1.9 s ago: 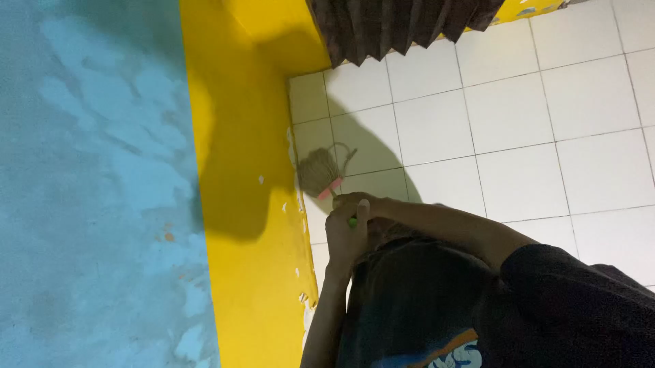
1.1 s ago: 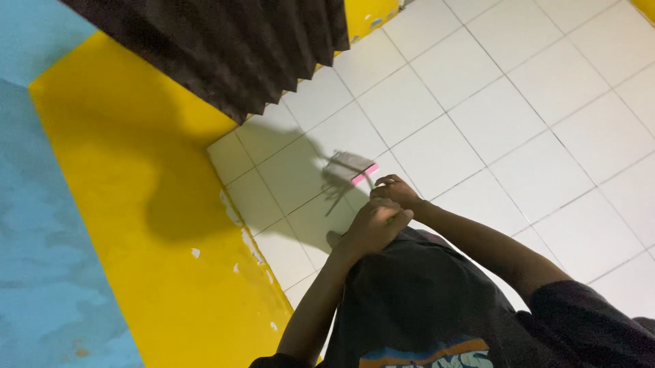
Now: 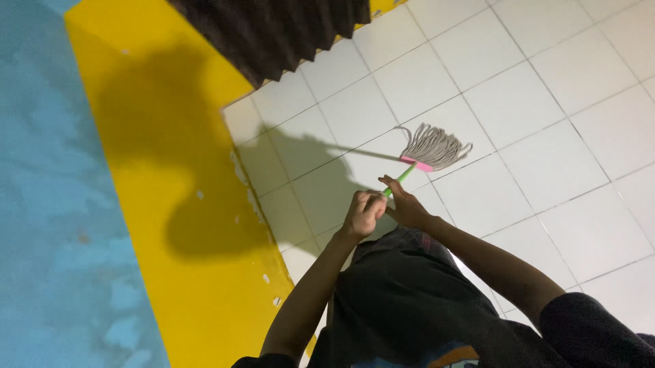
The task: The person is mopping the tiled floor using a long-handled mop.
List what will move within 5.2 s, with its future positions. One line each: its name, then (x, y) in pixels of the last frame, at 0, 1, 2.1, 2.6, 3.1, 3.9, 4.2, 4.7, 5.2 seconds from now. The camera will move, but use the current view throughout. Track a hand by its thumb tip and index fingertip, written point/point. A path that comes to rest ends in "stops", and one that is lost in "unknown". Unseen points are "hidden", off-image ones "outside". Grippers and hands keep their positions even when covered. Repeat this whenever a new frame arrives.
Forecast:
string mop with green handle and pink head: (416, 165) (284, 313) (551, 237) (536, 290) (394, 363) outside outside outside outside
left hand: (381, 200)/(372, 215) (316, 311)/(318, 318) (584, 328)/(549, 328) (499, 343)/(485, 361) outside outside outside outside outside
right hand: (381, 212)/(379, 179) (317, 297)/(308, 286) (509, 267)/(512, 269) (469, 300)/(474, 294) outside outside outside outside outside

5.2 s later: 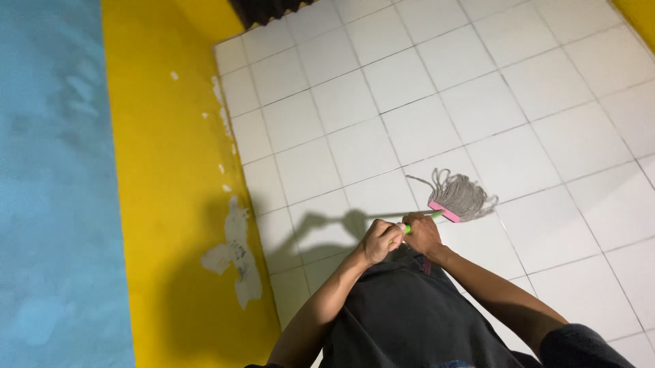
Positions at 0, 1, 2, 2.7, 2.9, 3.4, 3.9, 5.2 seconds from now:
string mop with green handle and pink head: (443, 212) (247, 331) (451, 317) (521, 355) outside outside outside outside
left hand: (402, 226)/(389, 247) (290, 352)/(293, 367) outside outside outside outside outside outside
right hand: (399, 232)/(404, 225) (285, 328)/(291, 321) (434, 324)/(439, 321) (453, 349)/(460, 347) outside/(424, 367) outside outside outside

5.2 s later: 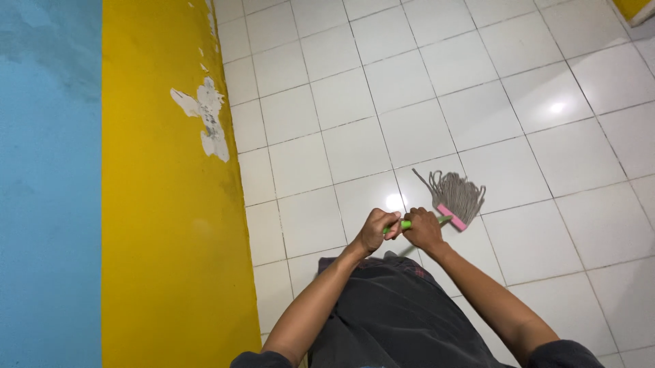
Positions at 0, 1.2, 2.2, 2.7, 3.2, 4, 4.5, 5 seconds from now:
string mop with green handle and pink head: (450, 217) (238, 367) outside outside outside outside outside outside
left hand: (397, 212)/(388, 236) outside outside outside outside outside outside outside
right hand: (398, 230)/(407, 227) (277, 352)/(280, 347) outside outside outside outside outside outside

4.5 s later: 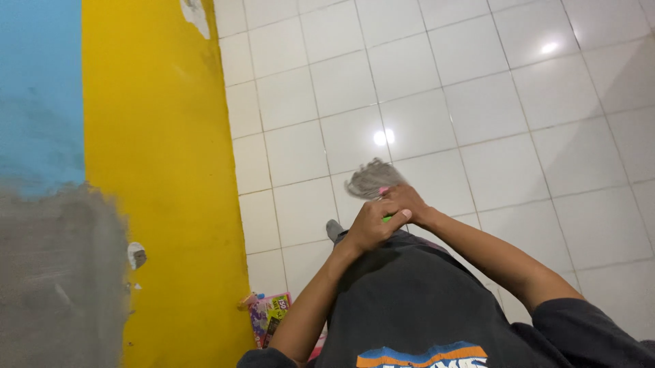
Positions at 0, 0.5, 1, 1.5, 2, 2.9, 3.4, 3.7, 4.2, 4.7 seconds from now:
string mop with green handle and pink head: (384, 190) (477, 199) (353, 240) (227, 312) (297, 293) (401, 223) (393, 109) (402, 54) outside outside
left hand: (408, 213)/(402, 220) (437, 230)/(431, 242) (347, 279)/(348, 304) (305, 333)/(308, 352) (329, 333)/(324, 339) (330, 237)/(333, 250) (408, 156)/(400, 168) (433, 118)/(420, 131) (400, 31)/(395, 43) outside
right hand: (382, 212)/(387, 208) (428, 223)/(437, 223) (347, 263)/(351, 259) (276, 332)/(276, 319) (310, 300)/(321, 299) (360, 229)/(362, 230) (374, 143)/(381, 147) (392, 116)/(398, 106) (391, 49)/(383, 26) outside

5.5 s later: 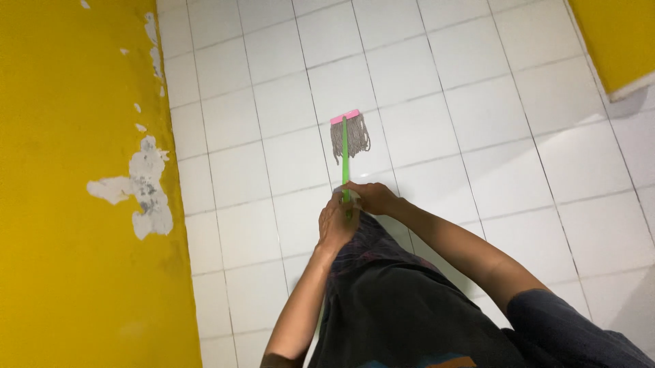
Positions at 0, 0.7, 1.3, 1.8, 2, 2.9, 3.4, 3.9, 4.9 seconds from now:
string mop with green handle and pink head: (345, 121) (309, 6) outside outside outside outside outside outside outside
left hand: (356, 208)/(356, 206) (315, 76)/(315, 82) outside outside outside outside outside outside outside
right hand: (355, 204)/(343, 185) (322, 84)/(312, 71) outside outside outside outside outside outside outside

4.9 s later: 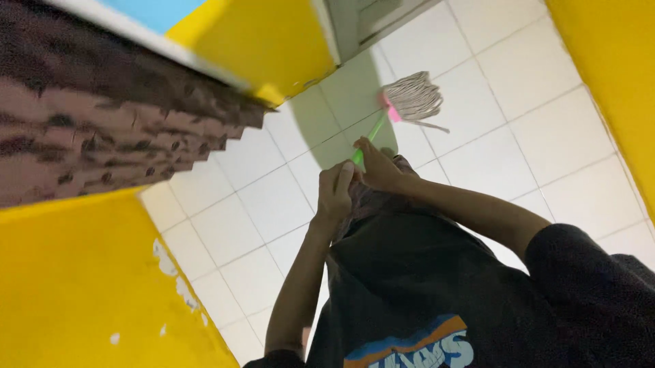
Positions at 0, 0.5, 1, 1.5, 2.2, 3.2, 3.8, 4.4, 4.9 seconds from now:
string mop with green handle and pink head: (390, 107) (264, 233) (320, 244) (481, 187) (498, 251) outside (527, 333) outside outside
left hand: (348, 163)/(360, 179) (300, 279)/(301, 276) (368, 282)/(362, 294) (525, 281)/(509, 279) (485, 318)/(475, 325) outside outside outside outside
right hand: (355, 171)/(356, 143) (292, 262)/(295, 250) (343, 252)/(346, 245) (454, 211)/(462, 213) (443, 276)/(453, 268) (379, 365)/(385, 361) (491, 320)/(495, 320) (534, 360)/(545, 362) outside

